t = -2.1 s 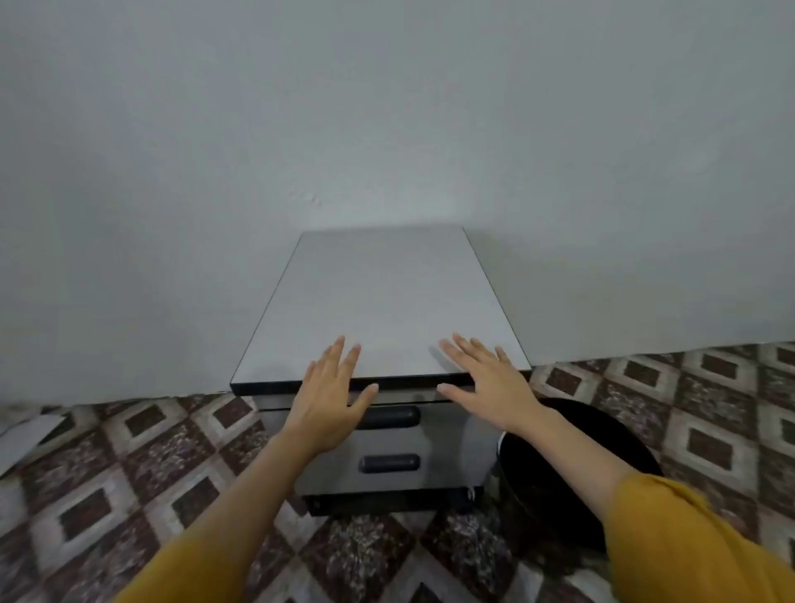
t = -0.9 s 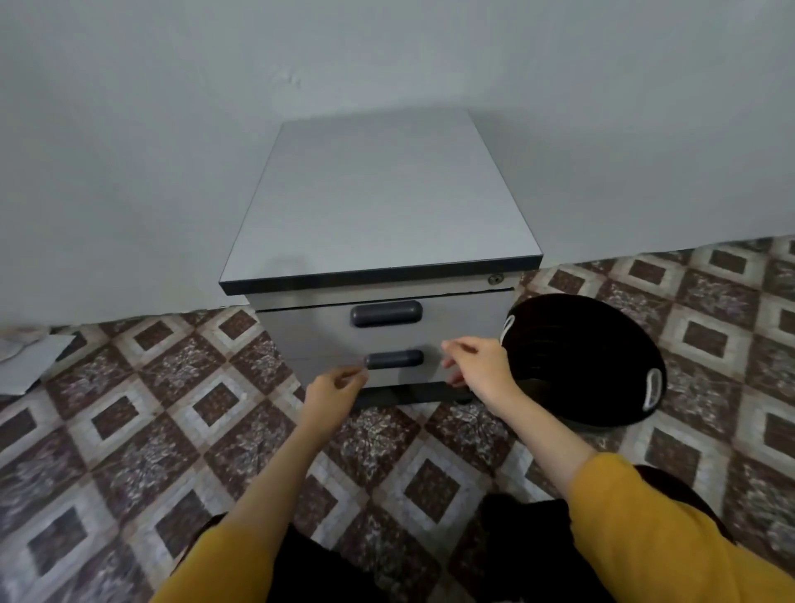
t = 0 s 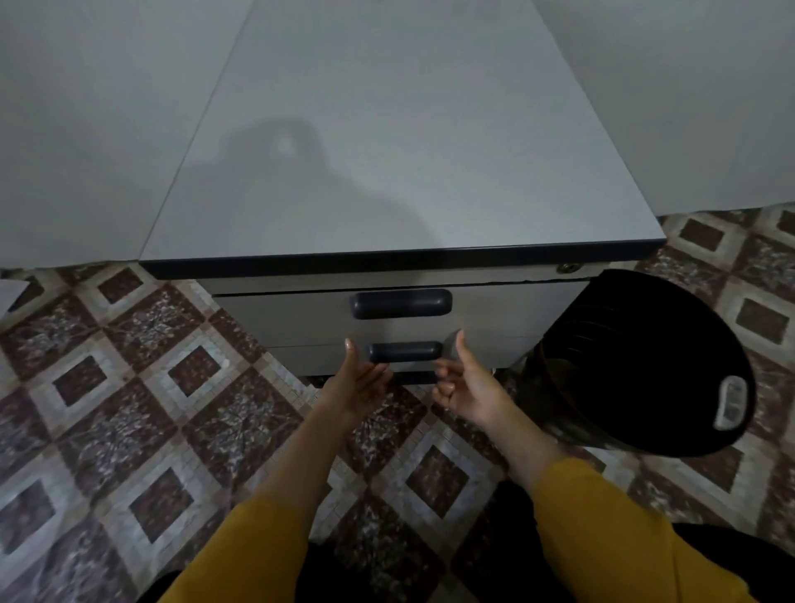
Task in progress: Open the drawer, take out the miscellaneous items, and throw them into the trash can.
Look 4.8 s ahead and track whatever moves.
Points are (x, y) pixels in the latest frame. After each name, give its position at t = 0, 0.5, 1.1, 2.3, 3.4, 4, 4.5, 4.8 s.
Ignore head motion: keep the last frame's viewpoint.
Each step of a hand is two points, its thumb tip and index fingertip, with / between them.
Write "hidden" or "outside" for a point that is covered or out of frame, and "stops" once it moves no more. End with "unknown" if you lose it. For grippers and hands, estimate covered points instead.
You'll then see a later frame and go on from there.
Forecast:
lower cabinet drawer: (405, 356) (405, 355) (407, 373) (408, 440) (410, 470) (415, 465) stops
bundle of red and clear packets: hidden hidden (431, 371) (431, 371) (431, 371) (433, 460) (439, 467) (442, 466)
left hand: (353, 342)/(383, 368) (350, 333)/(397, 363) (388, 357)/(382, 400) (358, 499)/(360, 458) (333, 583)/(318, 550) (391, 523)/(358, 547) (403, 502)/(397, 509) (402, 500)/(387, 502)
right hand: (458, 330)/(430, 360) (470, 327)/(427, 357) (439, 349)/(428, 393) (463, 505)/(453, 452) (493, 565)/(474, 515) (475, 472)/(480, 471) (461, 491)/(466, 417) (458, 495)/(471, 435)

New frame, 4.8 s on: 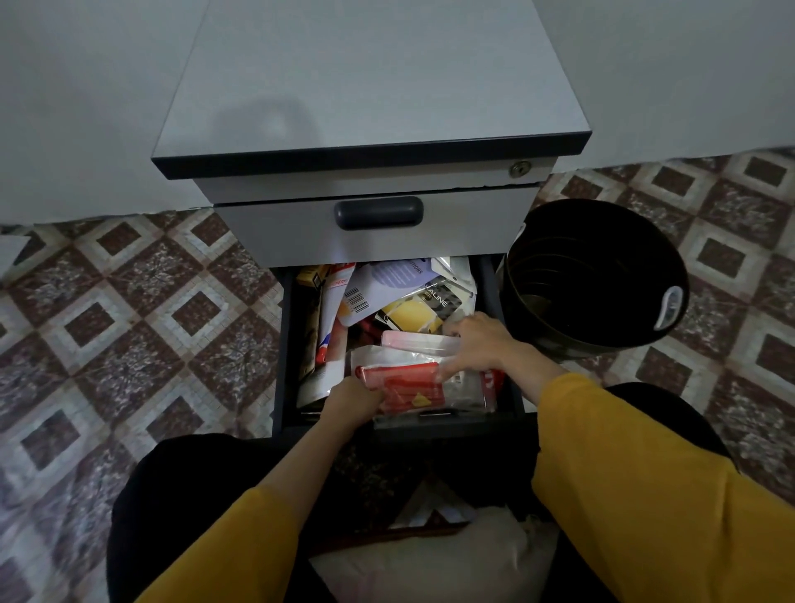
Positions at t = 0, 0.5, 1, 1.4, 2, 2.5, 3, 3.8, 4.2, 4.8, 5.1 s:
bundle of red and clear packets: (422, 377) (426, 373) (422, 335) (434, 314) (497, 319) (560, 299) (557, 292) (543, 296) stops
left hand: (384, 387)/(372, 393) (387, 377)/(377, 379) (373, 334)/(363, 346) (394, 309)/(389, 327) (490, 310)/(486, 312) (604, 299)/(598, 294) (598, 269)/(584, 270) (548, 280)/(533, 271) (422, 313)/(427, 324) (320, 350)/(314, 335) (341, 347)/(316, 324)
right hand: (430, 378)/(444, 338) (433, 382)/(440, 358) (436, 348)/(447, 335) (449, 335)/(455, 324) (524, 330)/(533, 313) (618, 287)/(632, 280) (631, 262)/(618, 283) (603, 275)/(596, 281) (510, 313)/(509, 321) (425, 344)/(417, 350) (382, 349)/(377, 347)

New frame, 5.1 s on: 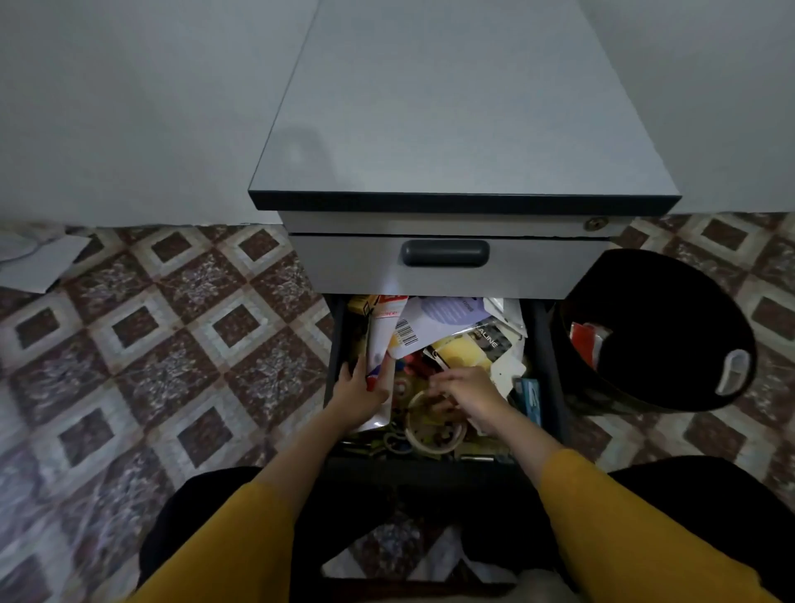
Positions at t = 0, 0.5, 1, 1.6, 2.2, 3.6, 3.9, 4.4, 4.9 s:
bundle of DIY stationery packets and cards: (380, 358) (391, 364) (408, 366) (425, 372) (426, 371) (453, 380) (460, 377) stops
left hand: (391, 381)/(364, 353) (366, 436)/(376, 386) (384, 465)/(397, 406) (369, 398)/(377, 406) (391, 395)/(387, 394) (426, 388)/(394, 333) (430, 378)/(394, 334) (417, 364)/(398, 337) (417, 363)/(394, 327)
right hand: (431, 387)/(426, 384) (390, 372)/(396, 379) (387, 382)/(401, 374) (419, 384)/(427, 374) (419, 385)/(426, 373) (447, 384)/(447, 372) (450, 383)/(449, 372) (456, 380)/(459, 366) (455, 379)/(461, 366)

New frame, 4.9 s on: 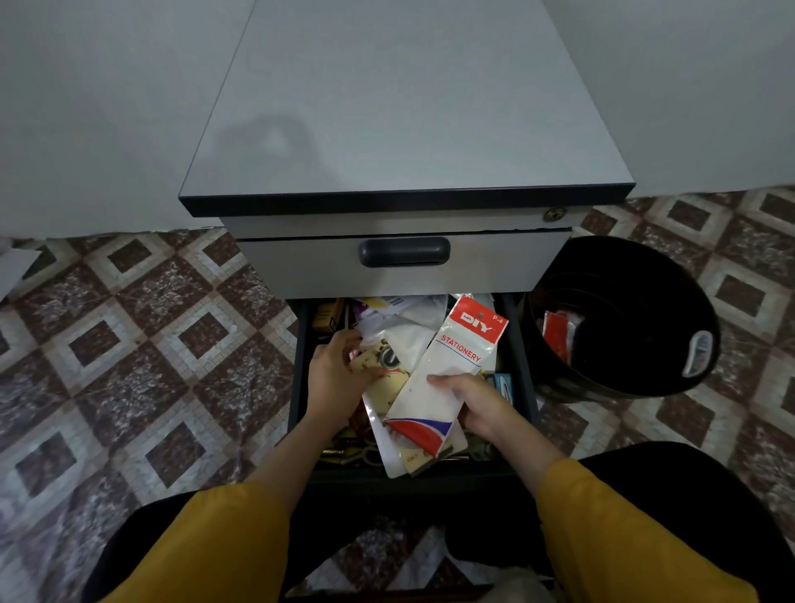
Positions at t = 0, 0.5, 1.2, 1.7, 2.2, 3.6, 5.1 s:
bundle of DIY stationery packets and cards: (431, 383) (433, 388) (435, 388) (480, 397) (591, 391) (568, 344) (568, 344)
left hand: (384, 367)/(359, 331) (389, 368)/(377, 369) (405, 365)/(364, 362) (444, 395)/(431, 373) (587, 396)/(573, 379) (586, 323)/(553, 301) (373, 394)/(378, 402)
right hand: (423, 381)/(429, 367) (427, 389)/(428, 376) (429, 395)/(430, 376) (486, 417)/(482, 390) (623, 410)/(623, 385) (638, 336)/(637, 344) (484, 396)/(480, 364)

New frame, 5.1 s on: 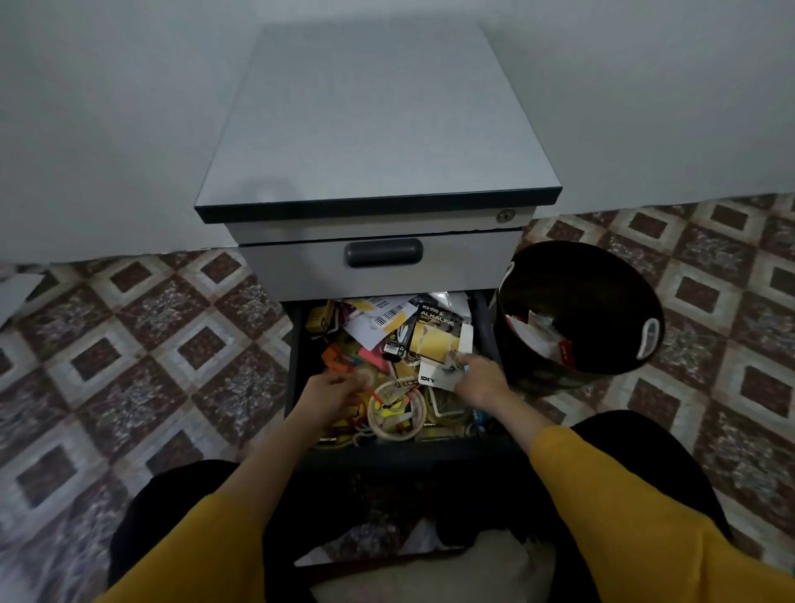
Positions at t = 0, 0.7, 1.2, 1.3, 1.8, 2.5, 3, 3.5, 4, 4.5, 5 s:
small blue stapler box: (479, 420) (474, 420) (444, 376) (432, 373) (389, 356) (379, 362) (395, 360) (403, 358) (420, 363) (439, 360) (436, 365)
stack of alkaline battery packaging cards: (436, 341) (436, 341) (436, 341) (436, 341) (439, 344) (437, 353) (434, 375) (430, 382) (428, 386) (445, 383) (443, 388)
left hand: (361, 377)/(365, 384) (368, 377)/(373, 383) (399, 372)/(401, 373) (421, 369)/(418, 363) (388, 360)/(378, 351) (379, 367)/(371, 358) (396, 364)/(391, 361) (405, 361)/(390, 350) (419, 367)/(407, 346) (371, 379)/(368, 379) (372, 374)/(370, 372)
right hand: (459, 379)/(457, 353) (461, 387)/(455, 364) (434, 368)/(436, 343) (423, 362)/(426, 339) (442, 354)/(462, 358) (443, 355)/(454, 350) (442, 385)/(436, 367) (429, 374)/(430, 363) (419, 360)/(422, 360) (440, 355)/(445, 352) (436, 360)/(442, 359)

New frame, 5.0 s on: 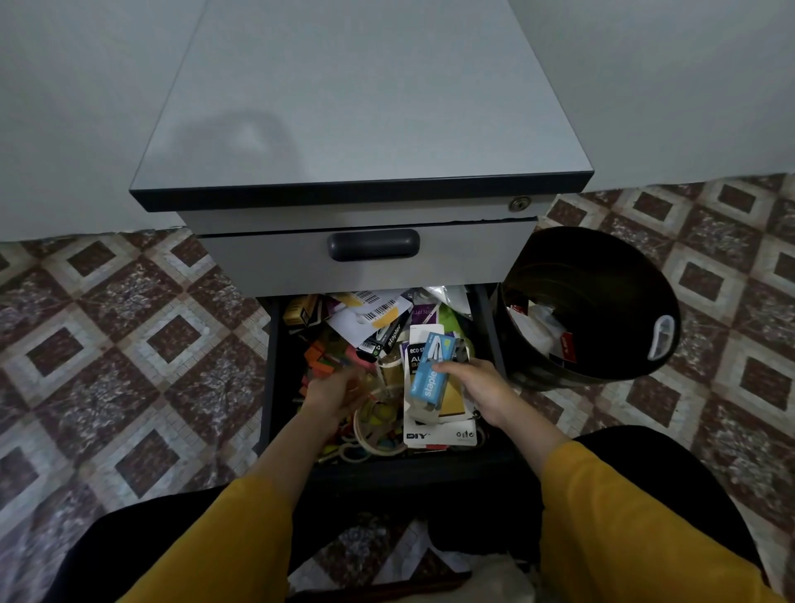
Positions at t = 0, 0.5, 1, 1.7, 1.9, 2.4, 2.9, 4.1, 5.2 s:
small blue stapler box: (432, 369) (426, 362) (404, 366) (546, 342) (582, 331) (591, 293) hidden (561, 342) (561, 342)
stack of alkaline battery packaging cards: (440, 395) (431, 390) (405, 391) (522, 369) (554, 361) (568, 327) (548, 332) stops
clear plastic blister pack with red edges: (342, 379) (337, 390) (354, 383) (504, 353) (540, 344) (550, 312) (531, 313) stops
silvery white plastic wrapper: (451, 298) (451, 298) (451, 298) (451, 298) (451, 298) (451, 298) (451, 298) (451, 298) (427, 321)
left hand: (360, 379)/(358, 377) (338, 401)/(332, 380) (359, 399)/(361, 370) (548, 346)/(516, 338) (577, 336)/(547, 329) (591, 293)/(571, 303) (529, 322)/(512, 310) (350, 370)/(351, 361) (383, 357)/(361, 309)
right hand: (433, 365)/(439, 361) (424, 362)/(430, 358) (400, 363)/(400, 360) (548, 334)/(550, 313) (594, 334)/(590, 332) (610, 286)/(620, 296) (607, 316)/(606, 321) (436, 338)/(436, 312) (432, 352)/(425, 334)

